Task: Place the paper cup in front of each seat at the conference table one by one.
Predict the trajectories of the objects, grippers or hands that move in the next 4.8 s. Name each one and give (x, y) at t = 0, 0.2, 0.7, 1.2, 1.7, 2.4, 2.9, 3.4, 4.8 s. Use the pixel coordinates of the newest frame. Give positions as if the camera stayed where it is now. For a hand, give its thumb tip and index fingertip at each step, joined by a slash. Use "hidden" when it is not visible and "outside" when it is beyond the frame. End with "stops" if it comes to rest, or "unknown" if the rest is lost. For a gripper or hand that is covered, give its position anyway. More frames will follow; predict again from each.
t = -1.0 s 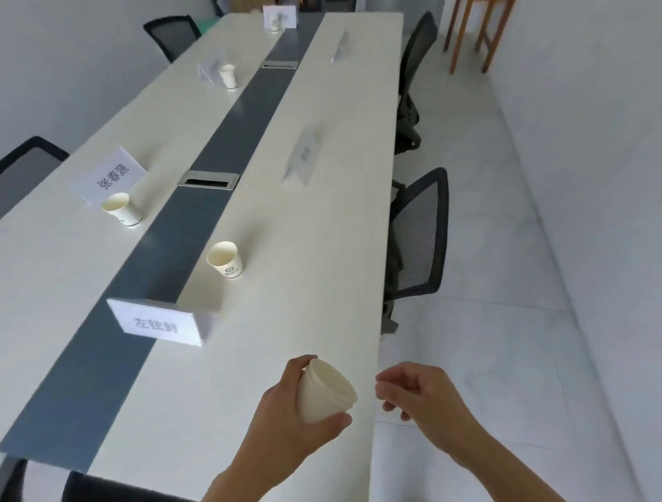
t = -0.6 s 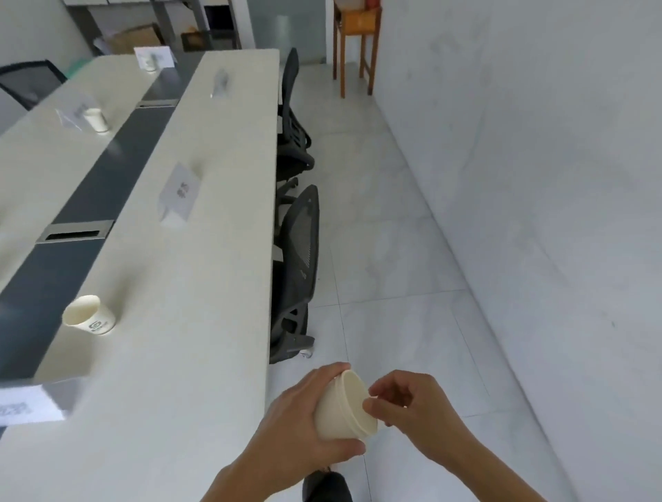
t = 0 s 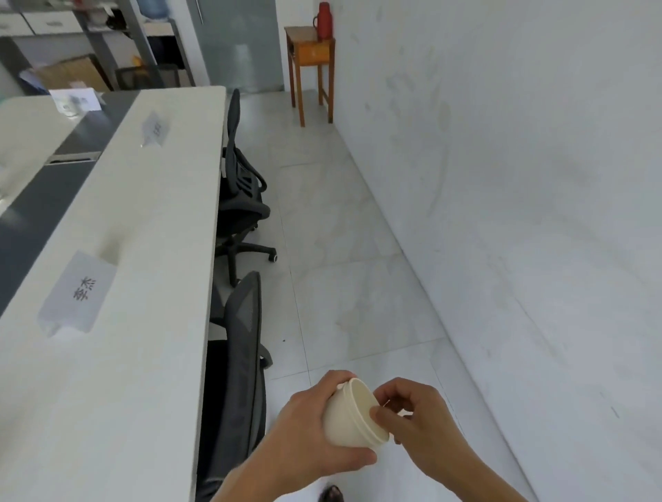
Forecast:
white paper cup with logo: (363, 412) (363, 340) (344, 219) (268, 168) (216, 123) (150, 146) (30, 230) (24, 265) (26, 266)
white paper cup with logo: (345, 417) (346, 342) (335, 218) (249, 176) (211, 144) (150, 173) (56, 231) (50, 257) (205, 108)
left hand: (380, 460)/(362, 382) (373, 372)/(361, 317) (358, 227)/(340, 204) (269, 179)/(251, 166) (227, 143)/(208, 136) (156, 163)/(131, 178) (62, 218)/(31, 237) (60, 244)/(27, 263) (209, 112)/(197, 109)
right hand: (376, 416)/(371, 412) (373, 347)/(368, 345) (349, 228)/(347, 223) (279, 165)/(274, 163) (221, 125)/(214, 130) (147, 140)/(143, 158) (24, 231)/(15, 232) (40, 268)/(23, 261) (211, 106)/(207, 106)

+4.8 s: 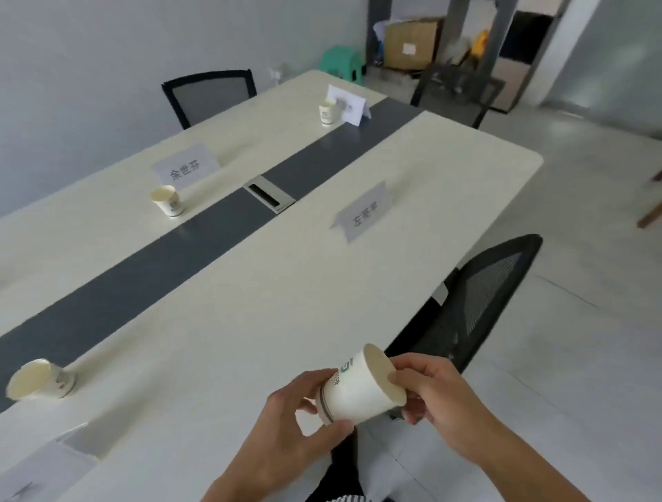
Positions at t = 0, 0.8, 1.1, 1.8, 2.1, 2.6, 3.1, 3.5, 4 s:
white paper cup with logo: (361, 387) outside outside outside outside (595, 85) (479, 103) (366, 135) (343, 165)
left hand: (350, 421)/(343, 372) (630, 346)/(625, 334) outside (649, 149)/(642, 145) (607, 132)/(582, 144) (576, 155)/(564, 154) (471, 160)/(461, 162) (444, 196)/(436, 197) (448, 212)/(440, 214)
right hand: (385, 380)/(372, 379) outside outside outside outside (603, 82)/(576, 93) (479, 97)/(465, 111) (365, 138)/(356, 131) (354, 171)/(346, 162)

